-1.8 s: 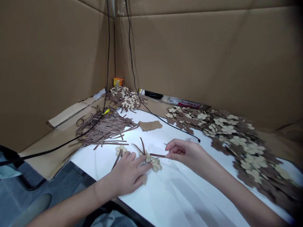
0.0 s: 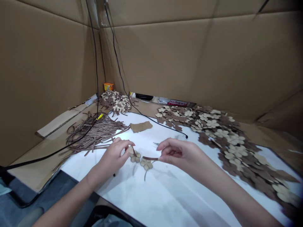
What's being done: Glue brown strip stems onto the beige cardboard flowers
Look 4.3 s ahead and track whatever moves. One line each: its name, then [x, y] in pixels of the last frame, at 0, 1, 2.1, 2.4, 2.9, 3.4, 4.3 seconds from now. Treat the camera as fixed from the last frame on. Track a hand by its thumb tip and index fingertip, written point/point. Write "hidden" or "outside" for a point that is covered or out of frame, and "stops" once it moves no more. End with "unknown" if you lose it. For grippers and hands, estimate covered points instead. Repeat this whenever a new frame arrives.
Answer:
folded brown strip: [151, 158] [146, 152] [149, 157] [147, 160] [145, 161] [146, 161] [141, 161]
left hand: [132, 149]/[137, 148] [148, 154]/[148, 160] [146, 159]/[147, 161] [143, 153]/[149, 156] [141, 153]/[147, 156] [135, 147]/[140, 146] [147, 151]/[151, 157]
right hand: [159, 156]/[158, 153] [150, 148]/[150, 153] [154, 147]/[157, 156] [152, 149]/[155, 157] [150, 149]/[153, 157] [149, 151]/[152, 158] [147, 150]/[150, 155]

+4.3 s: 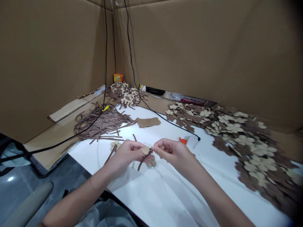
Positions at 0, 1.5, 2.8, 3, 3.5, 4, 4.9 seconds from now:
folded brown strip: [143, 158] [133, 153] hidden hidden hidden hidden [144, 157]
left hand: [152, 148]/[155, 155] [139, 150]/[139, 157] [142, 157]/[144, 163] [142, 157]/[144, 162] [142, 157]/[142, 162] [145, 157]/[144, 162] [139, 149]/[137, 153]
right hand: [152, 147]/[154, 152] [154, 150]/[152, 151] [157, 168]/[150, 168] [158, 168]/[151, 168] [159, 169]/[149, 164] stops

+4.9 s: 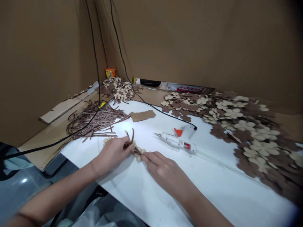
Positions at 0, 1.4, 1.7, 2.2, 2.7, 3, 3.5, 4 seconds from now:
folded brown strip: [136, 151] [131, 146] [131, 150] [131, 148] stops
left hand: [131, 144]/[129, 147] [136, 176]/[143, 157] [125, 166]/[138, 156] [131, 163]/[139, 155] [131, 160]/[140, 153] [130, 160]/[139, 154] [129, 159]/[138, 153] [128, 161]/[138, 153]

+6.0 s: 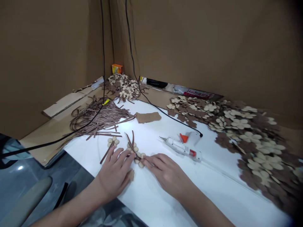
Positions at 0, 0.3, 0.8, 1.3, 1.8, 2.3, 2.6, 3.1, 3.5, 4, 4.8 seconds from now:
folded brown strip: [135, 156] [134, 153] [133, 153] [133, 153] [134, 154] [132, 155] [132, 155] [127, 157] [120, 152] [120, 152] [123, 149]
beige cardboard flower: [141, 160] [141, 160] [141, 160] [141, 160] [141, 160] [141, 160] [143, 160] [137, 163] [128, 156] [128, 155] [134, 152]
beige flower with brown stem: [133, 149] [133, 149] [133, 149] [133, 149] [133, 149] [133, 149] [133, 149] [131, 149] [140, 151] [139, 152] [142, 151]
left hand: [130, 169]/[135, 155] [133, 174]/[143, 163] [132, 171]/[140, 165] [131, 171]/[141, 164] [132, 174]/[142, 169] [133, 179]/[141, 168] [137, 180]/[143, 167] [132, 187]/[136, 172] [115, 175]/[128, 163] [121, 173]/[132, 159] [122, 173]/[134, 157]
right hand: [151, 166]/[141, 161] [153, 167]/[142, 161] [154, 168]/[142, 161] [154, 170]/[142, 162] [153, 169]/[142, 162] [155, 168]/[143, 161] [162, 161]/[147, 160] [144, 155]/[129, 149] [154, 159]/[141, 153] stops

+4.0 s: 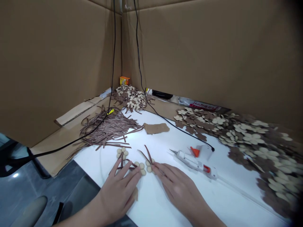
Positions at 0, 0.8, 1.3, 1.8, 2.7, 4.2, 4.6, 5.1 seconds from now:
folded brown strip: [130, 165] [133, 162] [132, 159] [132, 159] [132, 159] [133, 163] stops
beige cardboard flower: [140, 168] [146, 166] [150, 170] [150, 165] [149, 167] [146, 167] stops
left hand: [133, 188]/[144, 173] [133, 188]/[146, 171] [147, 170]/[151, 171] [151, 172]/[150, 176] [150, 174]/[144, 180] [153, 177]/[144, 196] [154, 177]/[146, 199] [151, 172]/[148, 189]
right hand: [165, 175]/[151, 166] [167, 175]/[153, 167] [172, 179]/[153, 169] [170, 181]/[152, 171] [163, 183]/[155, 168] [158, 191]/[157, 189] [159, 196]/[155, 194] [155, 192]/[148, 184]

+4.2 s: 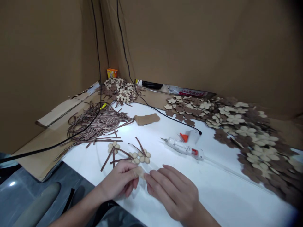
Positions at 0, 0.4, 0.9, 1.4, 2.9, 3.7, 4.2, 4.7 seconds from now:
left hand: [143, 166]/[135, 186] [143, 167]/[137, 189] [141, 163]/[140, 178] [131, 154]/[126, 169] [133, 168]/[142, 158] [136, 154]/[139, 158] unknown
right hand: [148, 180]/[147, 178] [149, 184]/[145, 183] [145, 181]/[139, 174] [155, 184]/[145, 181] [158, 157]/[146, 156] [155, 172]/[144, 164] [156, 163]/[147, 160] [153, 162]/[143, 155]

